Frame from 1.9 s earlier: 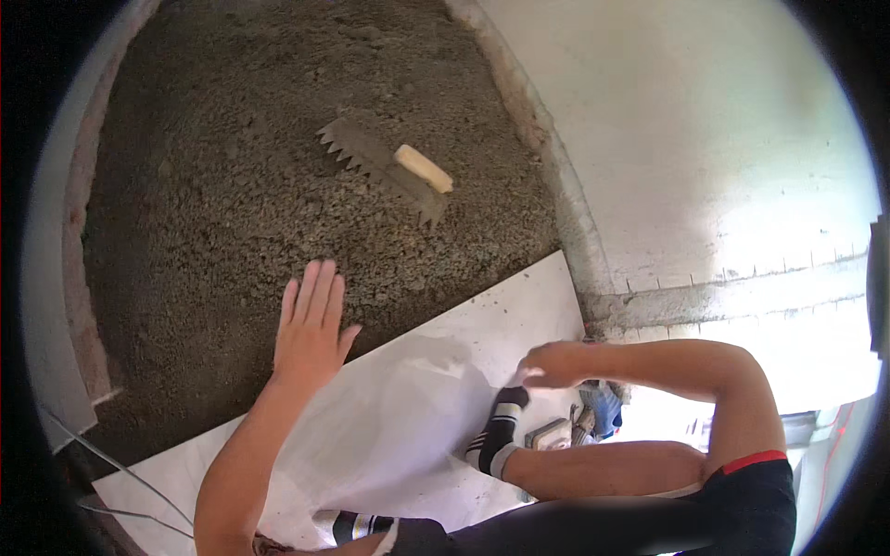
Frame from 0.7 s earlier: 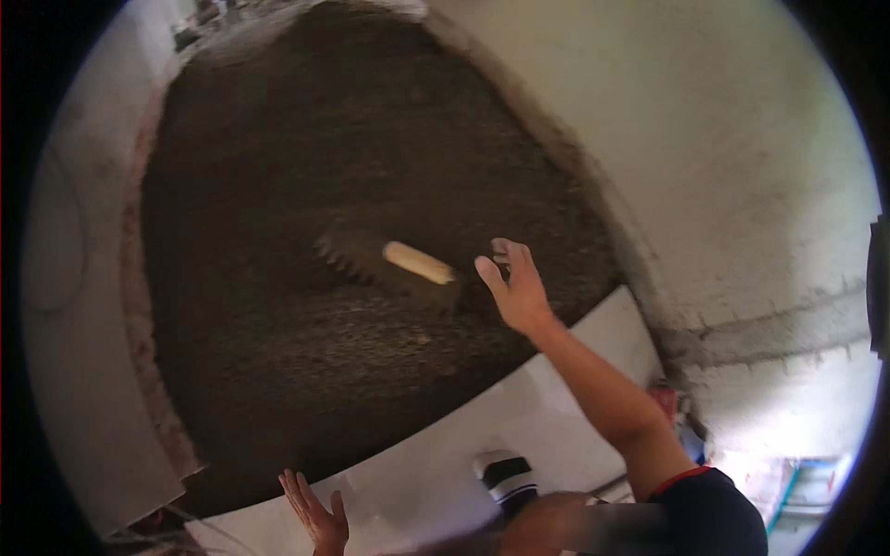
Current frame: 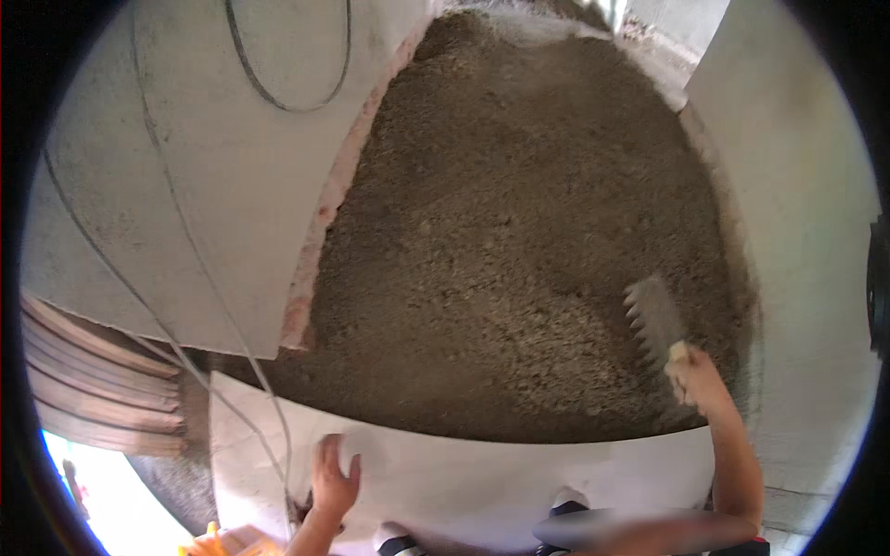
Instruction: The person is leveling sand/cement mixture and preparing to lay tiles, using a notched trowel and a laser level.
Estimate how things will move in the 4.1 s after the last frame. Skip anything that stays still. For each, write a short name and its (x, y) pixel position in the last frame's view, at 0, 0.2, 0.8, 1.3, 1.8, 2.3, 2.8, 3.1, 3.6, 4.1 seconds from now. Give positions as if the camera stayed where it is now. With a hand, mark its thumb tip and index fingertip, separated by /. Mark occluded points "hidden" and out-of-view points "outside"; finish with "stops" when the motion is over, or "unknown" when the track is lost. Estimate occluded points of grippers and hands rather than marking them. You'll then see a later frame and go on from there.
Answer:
notched trowel with wooden handle: (661, 334) (668, 332) (616, 268) (547, 311) (298, 367) (551, 208) (461, 262) (549, 169) (429, 218) (398, 289)
left hand: (356, 459)/(340, 437) (321, 433)/(295, 420) (316, 429)/(292, 416) (326, 423)/(298, 415) (321, 426)/(296, 416) (323, 424)/(301, 413) (322, 424)/(299, 415) (328, 420)/(298, 411) (331, 420)/(298, 411) (335, 415)/(303, 405)
right hand: (670, 369)/(672, 362) (689, 360)/(694, 358) (623, 293)/(629, 292) (597, 336)/(597, 324) (327, 361)/(339, 361) (557, 233)/(566, 225) (475, 297)/(486, 276) (558, 203)/(570, 186) (444, 235)/(452, 220) (419, 320)/(418, 295)

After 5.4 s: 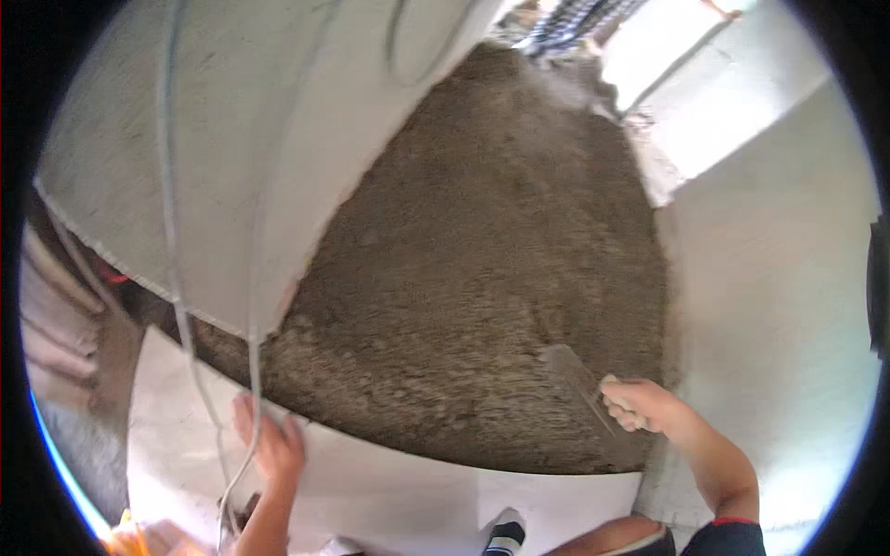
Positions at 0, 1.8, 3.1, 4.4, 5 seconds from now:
notched trowel with wooden handle: (584, 385) (276, 362) (553, 338) (510, 338) (422, 359)
left hand: (286, 421)/(250, 396) (228, 398)/(200, 389) (355, 423)/(323, 390) (256, 401)/(227, 387) (259, 406)/(232, 387)
right hand: (608, 387)/(613, 395) (304, 365)/(322, 382) (560, 359)/(562, 360) (535, 324)/(545, 343) (438, 381)/(448, 388)

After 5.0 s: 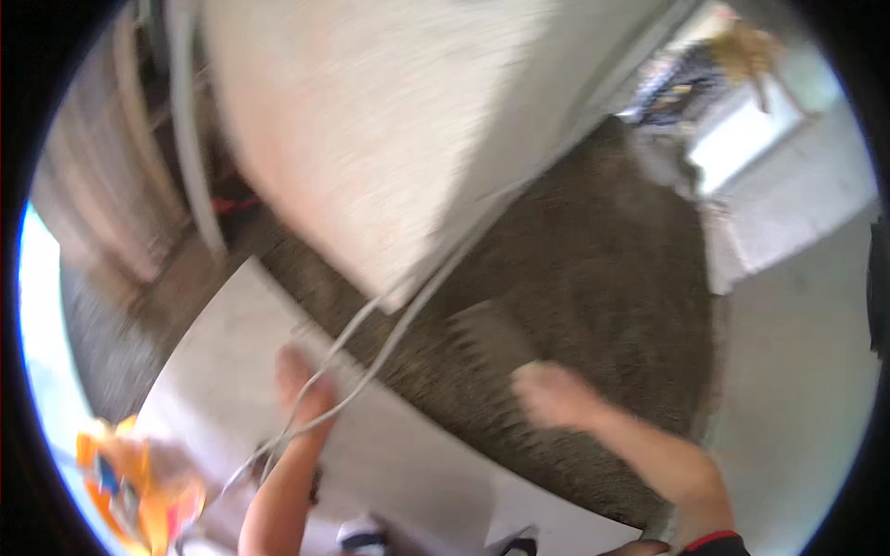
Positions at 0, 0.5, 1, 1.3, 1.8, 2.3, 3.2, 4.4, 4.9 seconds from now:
notched trowel with wooden handle: (503, 364) (484, 335) (582, 338) (553, 378) (610, 391) (560, 402) (546, 390) (584, 407) (619, 455)
left hand: (316, 376)/(292, 351) (302, 374)/(283, 348) (309, 372)/(286, 347) (305, 367)/(284, 344) (301, 369)/(278, 343) (303, 368)/(279, 342) (303, 369)/(280, 344) (293, 356)/(266, 332) (291, 359)/(268, 332)
right hand: (514, 386)/(519, 394) (487, 389)/(494, 379) (567, 369)/(582, 352) (543, 419)/(554, 400) (603, 426)/(615, 408) (554, 445)/(564, 425) (532, 440)/(547, 429) (586, 443)/(592, 431) (609, 494)/(617, 485)

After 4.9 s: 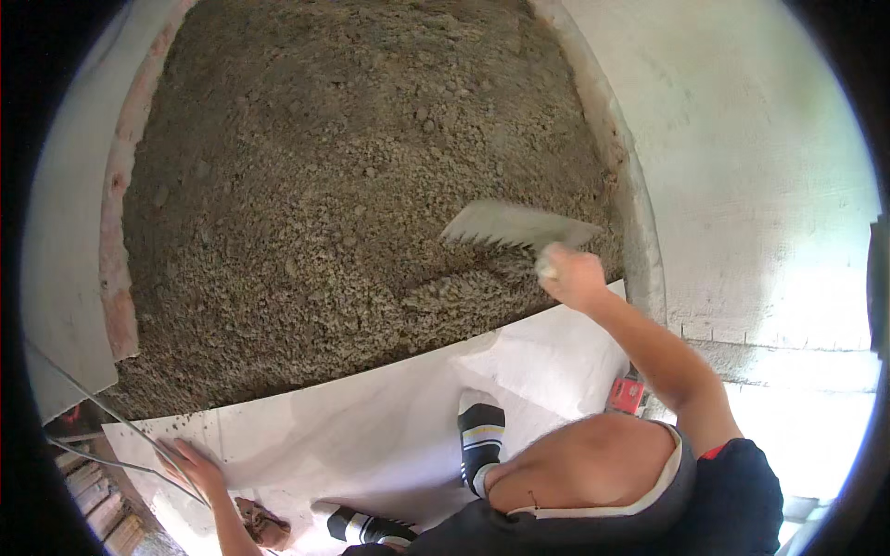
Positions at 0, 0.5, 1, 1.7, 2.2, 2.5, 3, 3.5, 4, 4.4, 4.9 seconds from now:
notched trowel with wooden handle: (517, 229) (487, 290) (299, 335) (339, 360) (224, 415) (192, 428) (164, 446) (134, 440) (136, 441) (145, 445) (134, 432)
left hand: (178, 440)/(156, 440) (179, 441)/(158, 442) (182, 436)/(161, 438) (187, 458)/(167, 454) (183, 468)/(168, 464) (175, 486)/(167, 475) (173, 489)/(166, 483) (175, 500)/(168, 487) (180, 500)/(171, 492) (182, 508)/(174, 504) (182, 501)/(172, 498)
right hand: (543, 284)/(545, 269) (500, 311)/(514, 318) (316, 365)/(327, 368) (358, 378)/(370, 376) (239, 426)/(246, 427) (209, 442)/(214, 442) (173, 446)/(179, 447) (141, 444)/(145, 443) (146, 435)/(147, 430) (154, 442)/(156, 430) (128, 422)/(131, 414)

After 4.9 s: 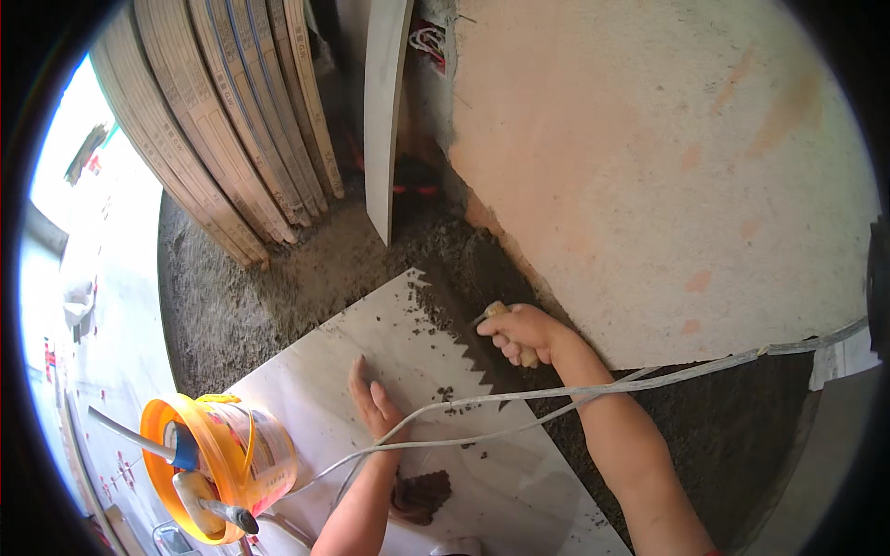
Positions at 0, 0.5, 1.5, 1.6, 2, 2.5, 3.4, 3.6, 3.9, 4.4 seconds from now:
notched trowel with wooden handle: (466, 331) (456, 336) (482, 317) (471, 321) (404, 351) (415, 338) (485, 354) (524, 412) (558, 460) (522, 523)
left hand: (375, 383)/(361, 359) (378, 384)/(364, 360) (390, 377)/(374, 356) (388, 377)/(371, 357) (371, 383)/(353, 363) (373, 382)/(355, 361) (363, 374)/(352, 353) (374, 369)/(365, 349) (464, 398)/(451, 369) (424, 398)/(416, 371)
right hand: (480, 325)/(490, 329) (479, 321)/(486, 335) (470, 275)/(478, 293) (464, 281)/(472, 300) (408, 336)/(418, 350) (421, 319)/(423, 329) (481, 354)/(480, 364) (530, 415)/(527, 421) (567, 474)/(569, 481) (540, 531)/(535, 531)

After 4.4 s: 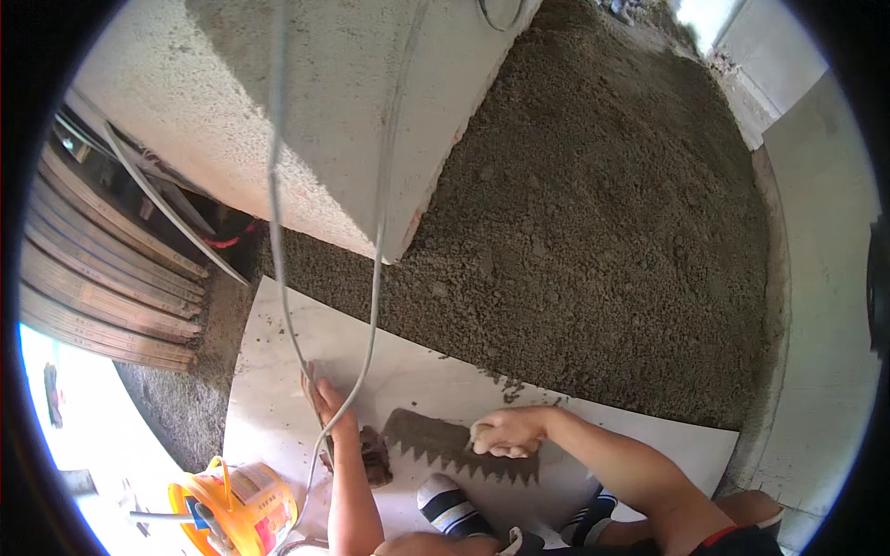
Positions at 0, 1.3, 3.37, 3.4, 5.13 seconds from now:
left hand: (321, 382)/(308, 365) outside unknown
right hand: (479, 445)/(483, 446) (552, 234)/(550, 229) (559, 222)/(554, 207) (557, 221)/(552, 207) (558, 243)/(563, 230)

